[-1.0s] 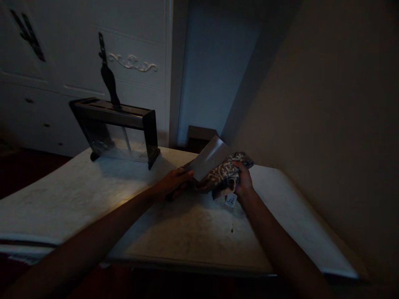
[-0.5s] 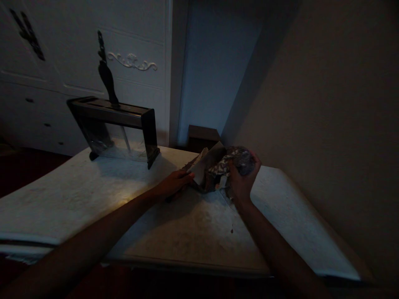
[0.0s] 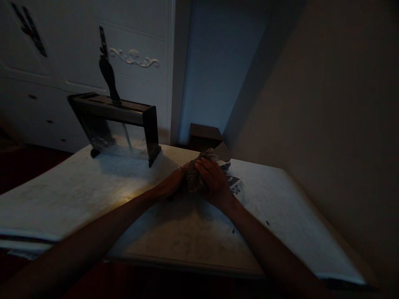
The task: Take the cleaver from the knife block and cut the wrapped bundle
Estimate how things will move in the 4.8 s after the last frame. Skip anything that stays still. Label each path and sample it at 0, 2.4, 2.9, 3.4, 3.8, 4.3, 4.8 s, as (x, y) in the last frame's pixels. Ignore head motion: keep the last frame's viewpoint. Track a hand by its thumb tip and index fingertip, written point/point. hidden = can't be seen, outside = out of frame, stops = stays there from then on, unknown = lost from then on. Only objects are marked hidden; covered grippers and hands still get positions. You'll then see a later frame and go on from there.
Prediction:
steel cleaver with dark handle: (219, 154) (216, 179) (207, 164) (202, 153) (199, 146) (202, 146) (208, 149)
brown patterned cloth: (211, 170) hidden (227, 182) (218, 186) (209, 191) (204, 190) (203, 194)
left hand: (192, 164)/(192, 183) (200, 183)/(191, 190) (197, 175)/(188, 181) (193, 167)/(189, 176) (188, 163)/(189, 171) (189, 162)/(184, 174) (193, 164)/(189, 174)

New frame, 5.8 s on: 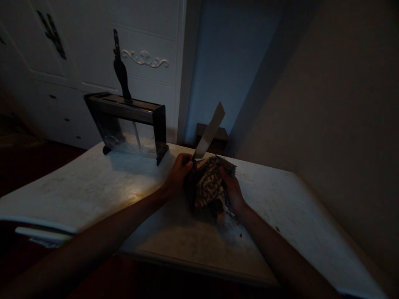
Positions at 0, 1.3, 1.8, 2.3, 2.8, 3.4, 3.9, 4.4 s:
steel cleaver with dark handle: (206, 140) (233, 154) (239, 153) (232, 152) (233, 152) (226, 148) (232, 147) (232, 150)
brown patterned cloth: (209, 184) (212, 189) (218, 188) (216, 189) (217, 186) (213, 187) (212, 186) (217, 186)
left hand: (194, 162)/(192, 160) (208, 180)/(207, 162) (211, 186)/(210, 170) (210, 185)/(203, 181) (212, 184)/(209, 175) (208, 184)/(209, 173) (207, 184)/(205, 175) (213, 187)/(211, 173)
right hand: (220, 167)/(213, 165) (218, 173)/(220, 170) (226, 173)/(226, 169) (224, 172)/(223, 167) (225, 170)/(226, 167) (218, 169)/(218, 166) (216, 171)/(218, 166) (221, 169)/(223, 171)

